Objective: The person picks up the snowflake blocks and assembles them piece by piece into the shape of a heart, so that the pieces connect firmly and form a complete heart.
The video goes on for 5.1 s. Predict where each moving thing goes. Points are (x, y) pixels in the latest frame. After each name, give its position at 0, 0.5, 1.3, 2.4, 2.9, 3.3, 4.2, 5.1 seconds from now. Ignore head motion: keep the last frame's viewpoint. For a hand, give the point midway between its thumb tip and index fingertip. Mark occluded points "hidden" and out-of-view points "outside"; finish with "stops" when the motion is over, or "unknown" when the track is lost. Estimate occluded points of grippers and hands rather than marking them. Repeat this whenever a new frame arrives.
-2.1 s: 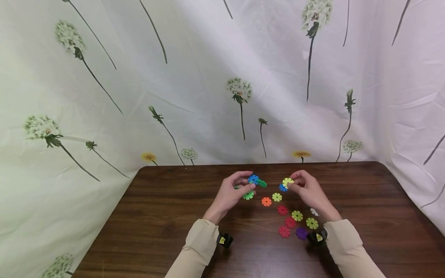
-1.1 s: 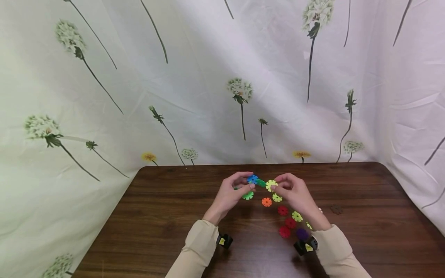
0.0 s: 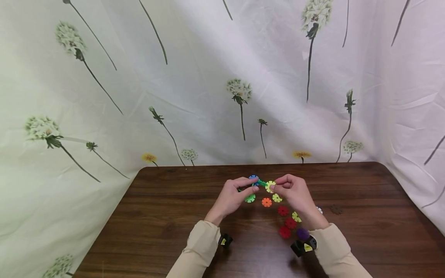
yellow snowflake block: (277, 198) (277, 198) (277, 198) (277, 198) (277, 198) (277, 198) (276, 193) (271, 188)
right hand: (264, 185) (267, 184) (264, 182) (272, 187) (266, 196) (267, 198) (267, 193) (260, 190)

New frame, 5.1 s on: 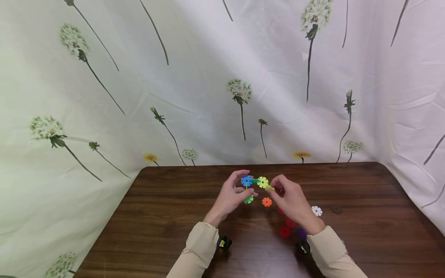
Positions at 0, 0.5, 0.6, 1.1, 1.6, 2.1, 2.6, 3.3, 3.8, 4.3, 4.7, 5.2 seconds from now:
chain of green and blue snowflake blocks: (248, 189) (248, 193) (247, 193) (244, 195) (245, 196) (245, 196) (244, 198) (243, 198) stops
yellow snowflake block: (263, 182) (261, 182) (260, 181) (258, 183) (259, 183) (258, 183) (257, 184) (254, 183) stops
yellow snowflake block: (270, 188) (269, 187) (268, 186) (266, 187) (266, 187) (265, 186) (264, 186) (261, 186) stops
right hand: (260, 189) (259, 189) (259, 188) (257, 190) (258, 189) (256, 187) (254, 187) (252, 189) (259, 182) (261, 193) (256, 202) (258, 204)

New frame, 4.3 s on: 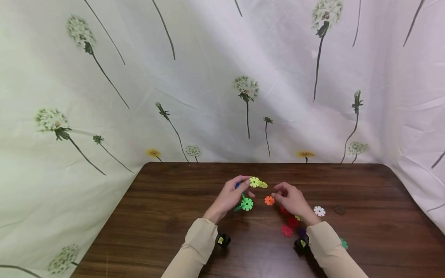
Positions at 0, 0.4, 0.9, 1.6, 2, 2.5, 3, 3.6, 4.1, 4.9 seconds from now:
orange snowflake block: (269, 201) (269, 200) (270, 201) (279, 184) (277, 187) (272, 189) (271, 189) (271, 188) (273, 188) (268, 187)
right hand: (264, 192) (259, 200) (261, 202) (270, 183) (269, 186) (264, 187) (262, 187) (263, 186) (264, 185) (288, 171)

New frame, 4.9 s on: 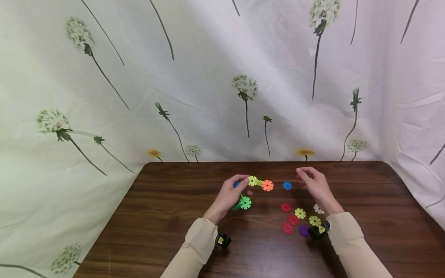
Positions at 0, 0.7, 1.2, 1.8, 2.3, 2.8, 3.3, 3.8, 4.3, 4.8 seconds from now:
blue snowflake block: (287, 185) (287, 185) (287, 186) (289, 187) (292, 188) (291, 182) (283, 183) (279, 185) (278, 186) (273, 189)
left hand: (240, 178) (242, 179) (242, 179) (242, 179) (242, 180) (241, 178) (239, 177) (239, 177) (242, 178) (246, 185)
right hand: (288, 170) (279, 185) (279, 186) (280, 188) (283, 188) (283, 182) (275, 183) (270, 185) (267, 187) (263, 191)

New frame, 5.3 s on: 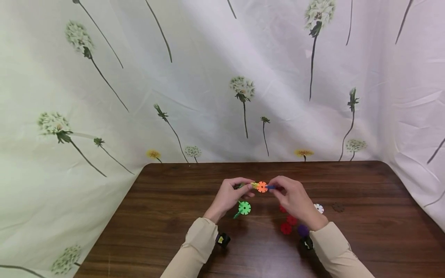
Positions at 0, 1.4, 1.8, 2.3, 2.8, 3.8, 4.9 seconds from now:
red snowflake block: (283, 208) (283, 208) (284, 207) (283, 206) (283, 192) (276, 184) (273, 183)
left hand: (245, 184) (238, 181) (239, 181) (239, 180) (237, 180) (237, 178) (240, 181)
right hand: (260, 190) (274, 206) (274, 208) (275, 206) (274, 190) (270, 181) (265, 180)

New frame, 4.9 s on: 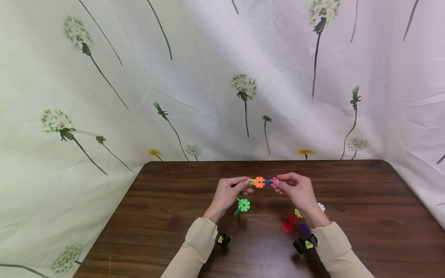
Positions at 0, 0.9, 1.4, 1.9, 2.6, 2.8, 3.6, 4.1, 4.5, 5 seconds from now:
yellow snowflake block: (298, 212) (298, 212) (298, 212) (298, 212) (301, 208) (301, 207) (293, 189) (291, 185) stops
right hand: (267, 180) (271, 177) (284, 190) (291, 209) (292, 211) (291, 209) (284, 188) (282, 184) (280, 184) (278, 184)

